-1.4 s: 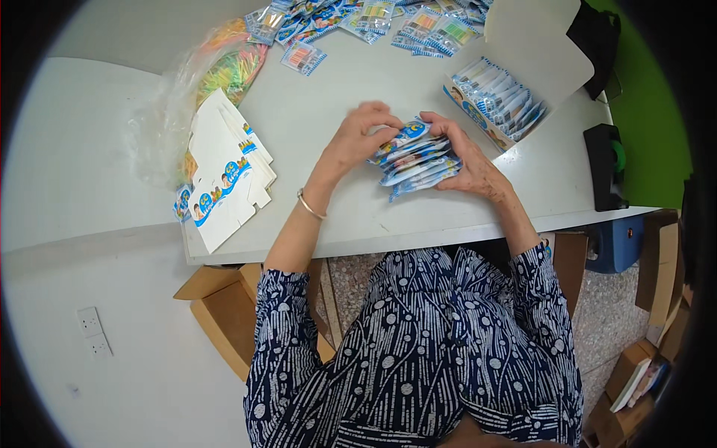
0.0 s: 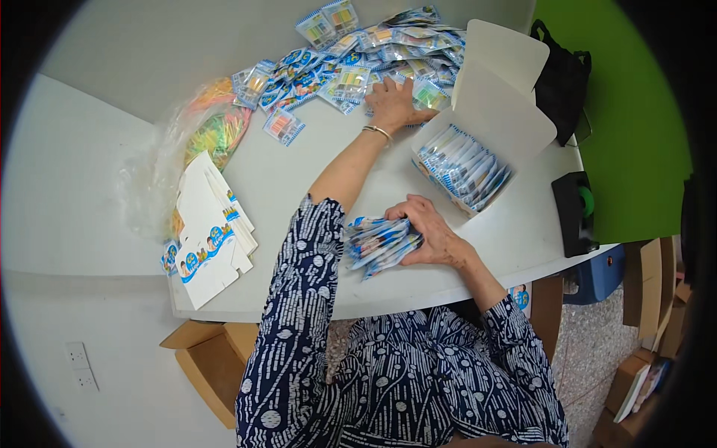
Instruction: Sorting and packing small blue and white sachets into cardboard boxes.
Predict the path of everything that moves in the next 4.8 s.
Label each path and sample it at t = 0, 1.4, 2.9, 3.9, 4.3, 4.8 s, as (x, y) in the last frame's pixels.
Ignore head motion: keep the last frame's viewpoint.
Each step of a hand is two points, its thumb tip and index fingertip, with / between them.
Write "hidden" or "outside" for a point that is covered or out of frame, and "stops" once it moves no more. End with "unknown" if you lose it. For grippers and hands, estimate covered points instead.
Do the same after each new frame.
stack of blue and white sachets: (381, 244) (380, 236) (390, 231) (456, 150) (483, 156) (480, 161)
white and blue printed cardboard box: (470, 162) (470, 162) (470, 162) (489, 160) (472, 154) (470, 154)
left hand: (432, 110)/(405, 83) (364, 220)/(358, 197) (387, 277)/(380, 204) (464, 191)/(427, 122) (484, 186)/(459, 121) (491, 170)/(474, 123)
right hand: (398, 263)/(391, 218) (397, 258)/(401, 209) (393, 264)/(396, 193) (503, 173)/(499, 188) (506, 177)/(496, 192) (499, 174)/(495, 186)

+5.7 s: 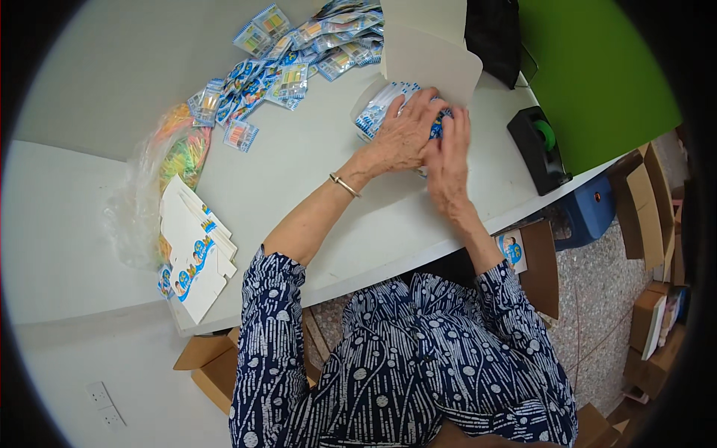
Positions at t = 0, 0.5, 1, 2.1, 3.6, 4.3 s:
stack of blue and white sachets: (412, 114) (397, 120) (389, 123) (404, 158) hidden hidden
white and blue printed cardboard box: (412, 114) (405, 116) (400, 117) (413, 153) (420, 171) (410, 178)
left hand: (439, 142)/(442, 107) (420, 123)/(423, 85) (372, 89)/(371, 78) (371, 140)/(366, 131) (420, 160)/(434, 140) (404, 210)/(412, 156)
right hand: (426, 144)/(447, 116) (398, 181)/(423, 106) (395, 167)/(404, 113) (414, 210)/(402, 169) (431, 225)/(418, 199) (424, 215)/(423, 141)

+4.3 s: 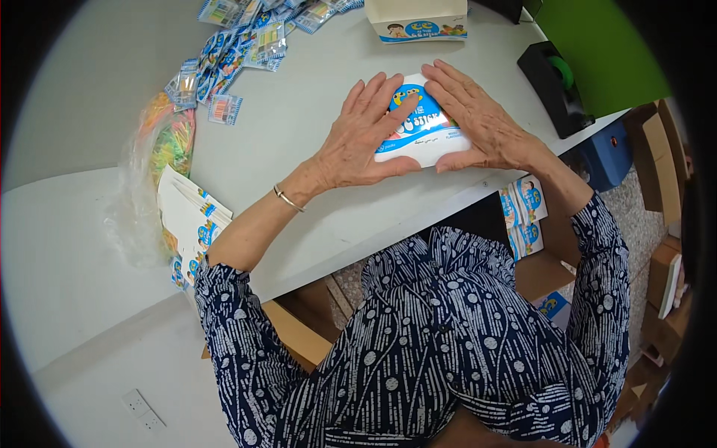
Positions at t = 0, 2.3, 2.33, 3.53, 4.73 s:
left hand: (416, 160)/(418, 99) (386, 172)/(403, 134) (386, 173)/(402, 135) (389, 166)/(394, 137) (418, 154)/(419, 142)
right hand: (439, 164)/(428, 81) (456, 158)/(438, 111) (454, 159)/(437, 111) (436, 156)/(422, 127) (577, 105)/(584, 102)

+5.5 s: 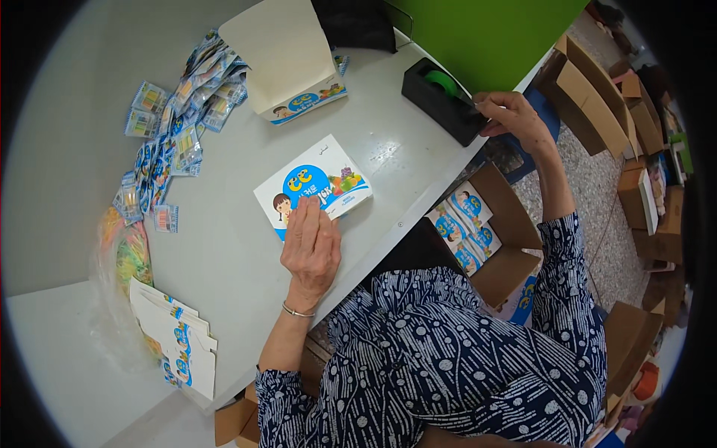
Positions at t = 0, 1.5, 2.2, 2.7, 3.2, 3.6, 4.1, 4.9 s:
white and blue printed cardboard box: (313, 187) (310, 189) (321, 185) (350, 225) (495, 230) (477, 263) (464, 261) (478, 259)
piece of clear tape: (475, 103) (336, 220) hidden hidden hidden hidden hidden hidden
left hand: (330, 222)/(325, 212) (323, 235)/(327, 207) (330, 204)/(326, 173) (325, 243)/(311, 193) (403, 267)/(394, 215) (404, 283)/(408, 243) (404, 275)/(408, 238) (309, 120)/(303, 107)
right hand: (481, 102)/(486, 118) (343, 223)/(333, 237) (343, 221)/(358, 223) (363, 254)/(358, 216) (510, 248)/(518, 219) (483, 251)/(485, 239) (473, 259)/(471, 249) (457, 234)/(457, 210)

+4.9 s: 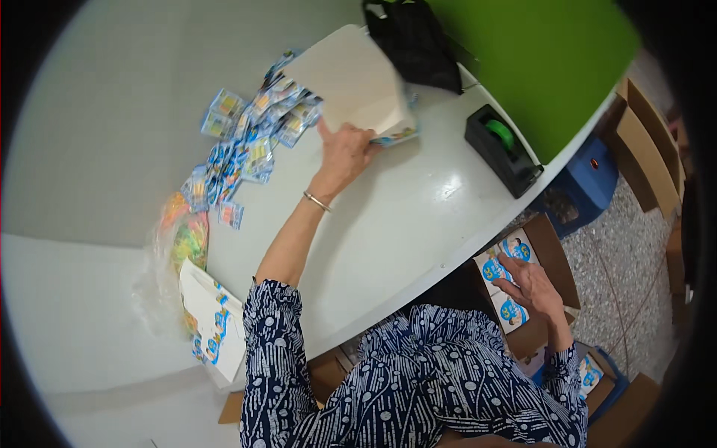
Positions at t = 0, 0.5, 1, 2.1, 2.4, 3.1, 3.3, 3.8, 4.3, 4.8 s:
white and blue printed cardboard box: (367, 99) (414, 156) (419, 153) (404, 162) stops
stack of blue and white sachets: hidden hidden hidden hidden (333, 211) (344, 212) (384, 257) (374, 261) (374, 260) (372, 268)
loose bunch of blue and white sachets: hidden (281, 95) (304, 84) (287, 216) stops
left hand: (376, 154)/(372, 140) (334, 113)/(324, 98) (313, 106)/(303, 75) (329, 243)/(322, 204) (318, 221)/(315, 202) (337, 229)/(335, 210) (371, 269)/(372, 249) (346, 235)/(330, 215) (362, 260)/(361, 243) (349, 237)/(347, 215)
right hand: (495, 283)/(500, 260) (435, 228)/(435, 218) (440, 223)/(439, 215) (368, 224)/(368, 199) (367, 211)/(363, 187) (373, 227)/(369, 189) (392, 264)/(378, 238) (395, 265)/(383, 247) (390, 269)/(377, 243) (393, 272)/(381, 255)

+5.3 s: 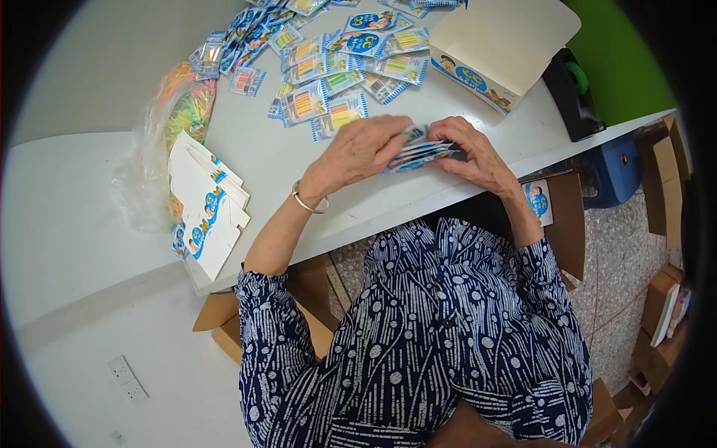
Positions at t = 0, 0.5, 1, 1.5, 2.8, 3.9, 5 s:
stack of blue and white sachets: (421, 151) (419, 157) (410, 162) (409, 162) (410, 166) (408, 166) (406, 155)
left hand: (402, 142)/(408, 125) (396, 154)/(387, 119) (320, 114)/(305, 96) (352, 140)/(341, 119) (237, 79)/(229, 83) (302, 64)/(291, 35) (395, 140)/(390, 111)
right hand: (441, 166)/(434, 140) (430, 169)/(422, 138) (423, 172)/(416, 146) (425, 174)/(416, 148) (423, 179)/(416, 152) (420, 180)/(413, 154) (417, 182)/(420, 105)

